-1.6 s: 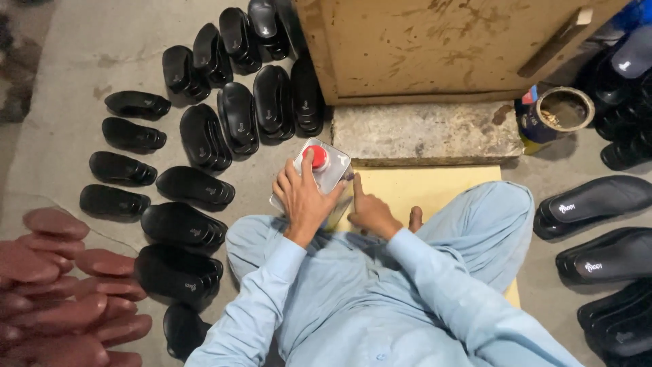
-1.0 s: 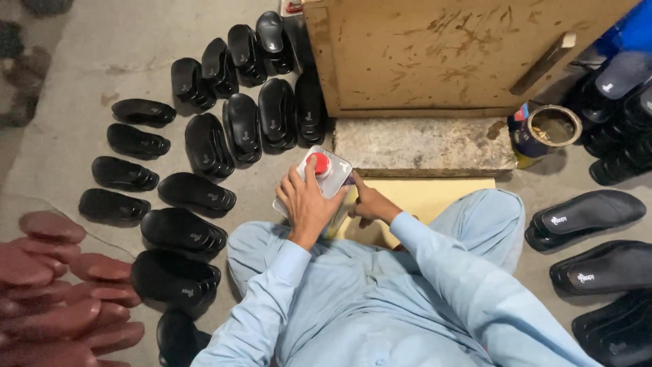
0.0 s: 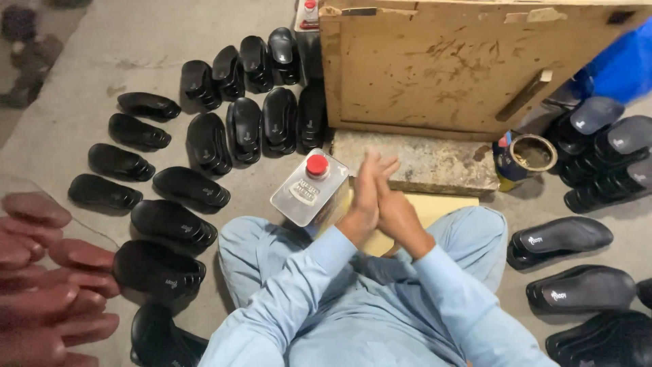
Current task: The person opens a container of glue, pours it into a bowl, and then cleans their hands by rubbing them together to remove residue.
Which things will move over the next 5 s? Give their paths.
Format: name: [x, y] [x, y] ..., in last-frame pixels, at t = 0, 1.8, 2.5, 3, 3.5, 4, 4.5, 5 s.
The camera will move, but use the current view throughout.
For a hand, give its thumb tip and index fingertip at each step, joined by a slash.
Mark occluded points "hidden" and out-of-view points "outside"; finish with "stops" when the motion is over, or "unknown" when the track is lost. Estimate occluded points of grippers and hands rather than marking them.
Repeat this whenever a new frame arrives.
left hand: [369, 148]/[381, 155] [387, 138]/[401, 156] [369, 135]/[399, 147] [399, 147]/[417, 150] [396, 143]/[421, 149] [393, 148]/[417, 157] [388, 145]/[412, 150] [373, 144]/[406, 149]
right hand: [365, 211]/[372, 180] [386, 230]/[397, 183] [373, 241]/[386, 186] [411, 198]/[413, 152] [416, 193]/[413, 144] [411, 213]/[405, 167] [406, 215]/[401, 167] [399, 218]/[396, 177]

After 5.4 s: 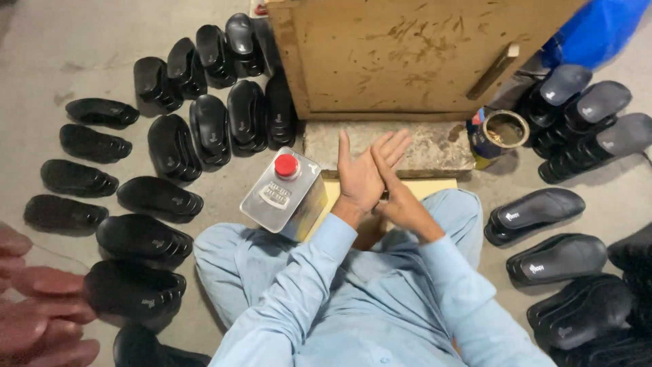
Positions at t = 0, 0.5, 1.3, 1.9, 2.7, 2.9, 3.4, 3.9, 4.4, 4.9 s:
left hand: [327, 129]/[385, 122] [318, 117]/[378, 105] [400, 144]/[391, 153] [347, 121]/[369, 128] [413, 161]/[391, 157] [400, 151]/[395, 154] [372, 122]/[385, 122] [392, 135]/[378, 128] [398, 120]/[372, 116] [408, 124]/[380, 117]
right hand: [358, 219]/[365, 158] [364, 235]/[364, 173] [397, 180]/[397, 148] [369, 230]/[373, 177] [401, 165]/[431, 130] [397, 172]/[423, 125] [381, 169]/[406, 147] [409, 172]/[393, 150] [439, 178]/[398, 155] [463, 161]/[414, 133]

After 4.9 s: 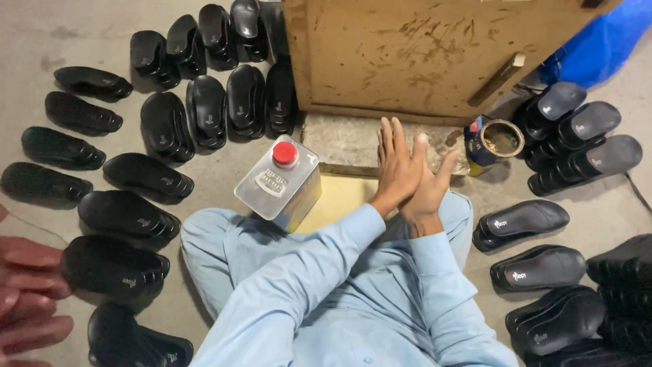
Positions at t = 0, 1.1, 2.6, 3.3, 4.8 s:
left hand: [409, 117]/[381, 108] [393, 96]/[418, 119] [345, 93]/[374, 101] [349, 112]/[402, 119] [326, 120]/[379, 122]
right hand: [460, 156]/[414, 126] [471, 158]/[421, 129] [495, 168]/[449, 123] [367, 149]/[383, 87] [388, 120]/[373, 107]

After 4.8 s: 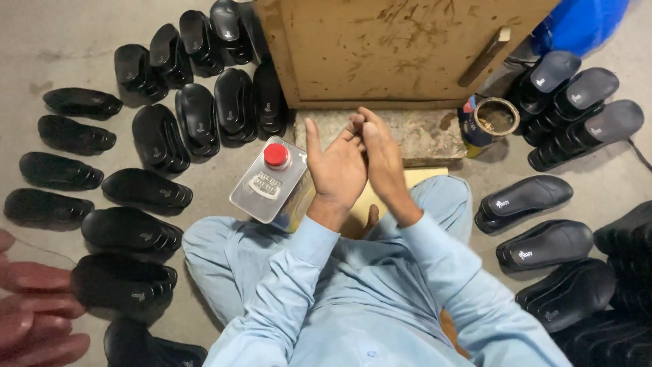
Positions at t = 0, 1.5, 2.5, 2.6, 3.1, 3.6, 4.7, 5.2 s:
rectangular metal glue can with red cap and blue-yellow label: [272, 185] [272, 185] [284, 179] [290, 177] [401, 155] outside outside outside
left hand: [310, 125]/[364, 122] [310, 131]/[311, 90] [350, 276]/[320, 234] [348, 277]/[319, 236] [341, 242]/[347, 231] [480, 216]/[481, 199] unknown
right hand: [372, 121]/[357, 108] [364, 160]/[351, 194] [288, 202]/[329, 154] [296, 209]/[320, 153] [382, 206]/[419, 122] [648, 137]/outside outside outside

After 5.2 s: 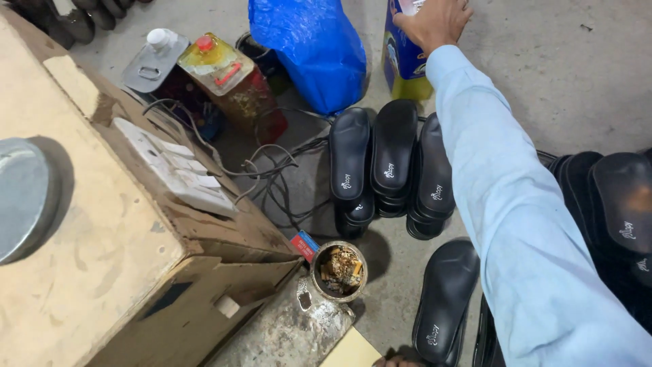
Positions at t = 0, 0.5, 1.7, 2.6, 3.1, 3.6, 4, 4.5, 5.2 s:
right hand: [395, 13]/outside [396, 151]/[405, 124] outside outside outside outside outside outside outside

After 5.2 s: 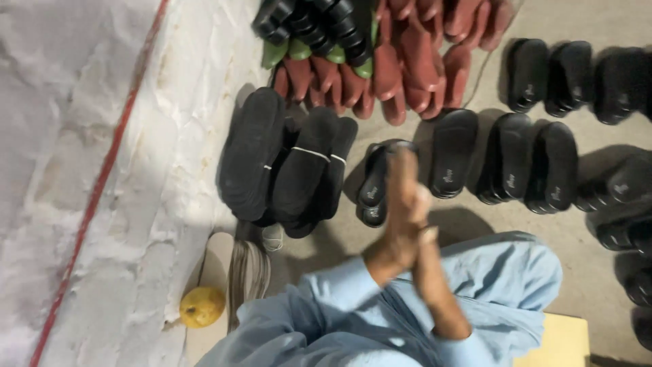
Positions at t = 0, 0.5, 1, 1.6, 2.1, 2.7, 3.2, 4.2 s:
left hand: [405, 181]/[398, 148] [432, 178]/[416, 153] [430, 159]/[426, 143] [448, 151]/[469, 155] [534, 208]/[527, 166] [582, 214]/[582, 183] [623, 209]/[593, 175] [588, 287]/[596, 230]
right hand: [412, 248]/[408, 224] [459, 240]/[426, 199] [462, 269]/[473, 200] [449, 281]/[483, 207] [581, 299]/[583, 228] [598, 329]/[596, 262] [576, 352]/[597, 289] [555, 333]/[580, 295]

